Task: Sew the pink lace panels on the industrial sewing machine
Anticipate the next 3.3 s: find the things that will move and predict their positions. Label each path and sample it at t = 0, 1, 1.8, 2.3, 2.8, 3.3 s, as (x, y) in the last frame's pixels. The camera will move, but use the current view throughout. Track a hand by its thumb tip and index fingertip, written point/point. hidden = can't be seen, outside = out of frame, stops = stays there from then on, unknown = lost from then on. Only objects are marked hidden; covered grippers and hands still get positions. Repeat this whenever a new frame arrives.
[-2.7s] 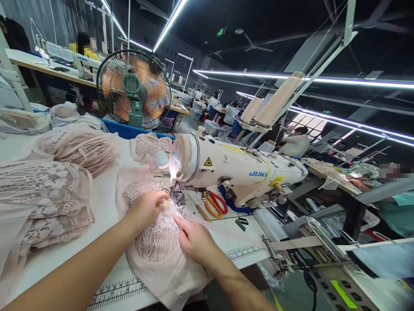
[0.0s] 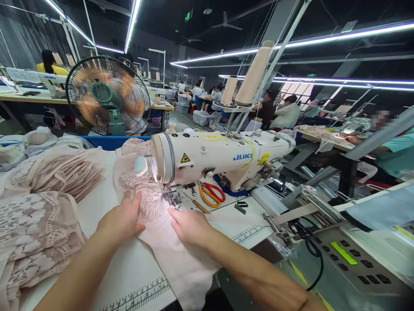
pink lace panel: (157, 226) (154, 216) (149, 197) (145, 189) (142, 182) (139, 180)
left hand: (140, 223)/(139, 194) (136, 198)/(131, 184) (169, 250)/(175, 225) (160, 228)/(168, 222) (157, 224)/(169, 224) (163, 221)/(165, 217)
right hand: (174, 223)/(170, 210) (174, 224)/(172, 218) (189, 246)/(182, 238) (184, 237)/(177, 227) (176, 226)/(170, 212) (172, 223)/(171, 209)

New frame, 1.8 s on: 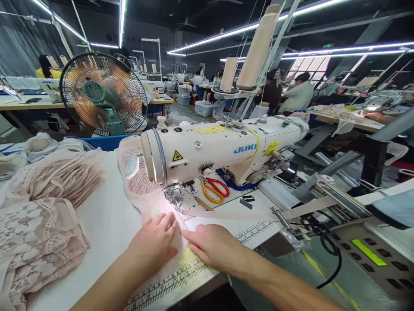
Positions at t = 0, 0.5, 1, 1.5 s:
pink lace panel: (148, 197) (143, 189) (139, 183) (137, 181)
left hand: (171, 250)/(177, 224) (161, 228)/(169, 221) (157, 224)/(170, 223) (163, 221)/(166, 216)
right hand: (191, 246)/(184, 237) (185, 237)/(179, 226) (176, 226)/(171, 212) (173, 222)/(172, 208)

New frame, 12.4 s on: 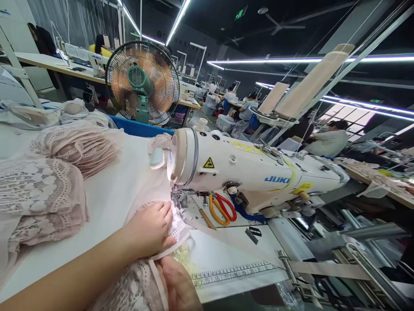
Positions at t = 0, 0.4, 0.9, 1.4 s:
pink lace panel: (148, 259) (136, 250) (138, 249) (140, 246)
left hand: (173, 239)/(172, 210) (153, 222)/(163, 217) (161, 239)/(161, 243) (164, 232)/(164, 235)
right hand: (162, 279)/(140, 243) (151, 290)/(141, 252) (183, 225)/(179, 223) (177, 232)/(177, 237)

